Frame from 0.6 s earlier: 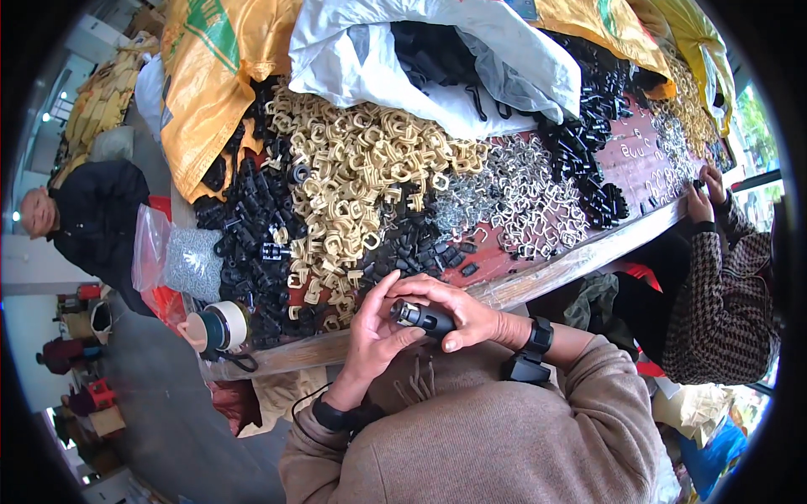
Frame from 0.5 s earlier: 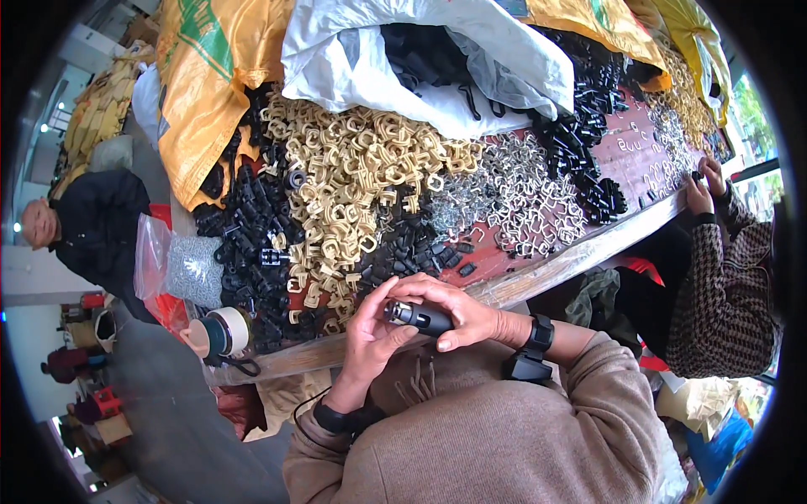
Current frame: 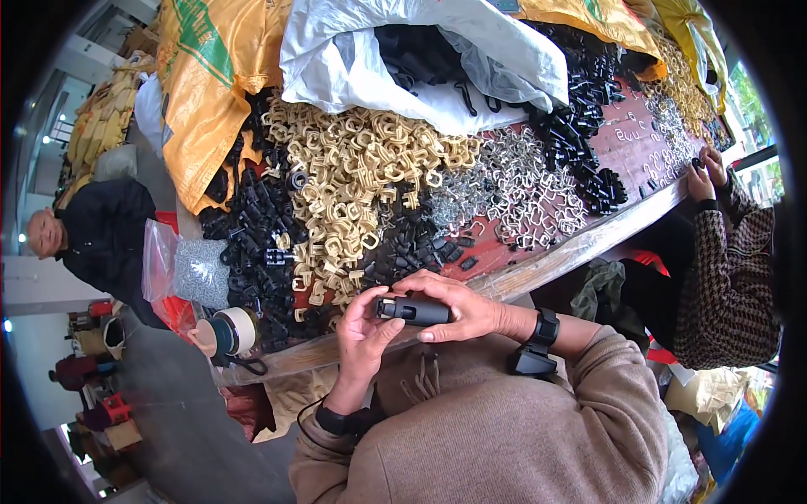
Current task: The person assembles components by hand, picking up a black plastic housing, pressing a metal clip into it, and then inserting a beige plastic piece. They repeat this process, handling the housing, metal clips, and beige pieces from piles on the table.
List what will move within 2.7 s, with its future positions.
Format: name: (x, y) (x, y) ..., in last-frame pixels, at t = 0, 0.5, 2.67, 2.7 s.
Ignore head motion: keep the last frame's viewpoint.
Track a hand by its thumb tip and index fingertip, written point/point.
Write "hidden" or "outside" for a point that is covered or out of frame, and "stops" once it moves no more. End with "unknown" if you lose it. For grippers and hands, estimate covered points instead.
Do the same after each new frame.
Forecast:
black plastic housing assembly: (415, 310) (425, 320) (435, 315) (437, 315)
left hand: (402, 321)/(383, 286) (421, 328)/(388, 274) stops
right hand: (426, 345)/(399, 286) (435, 360)/(395, 299) (447, 343)/(427, 303) (444, 341)/(425, 302)

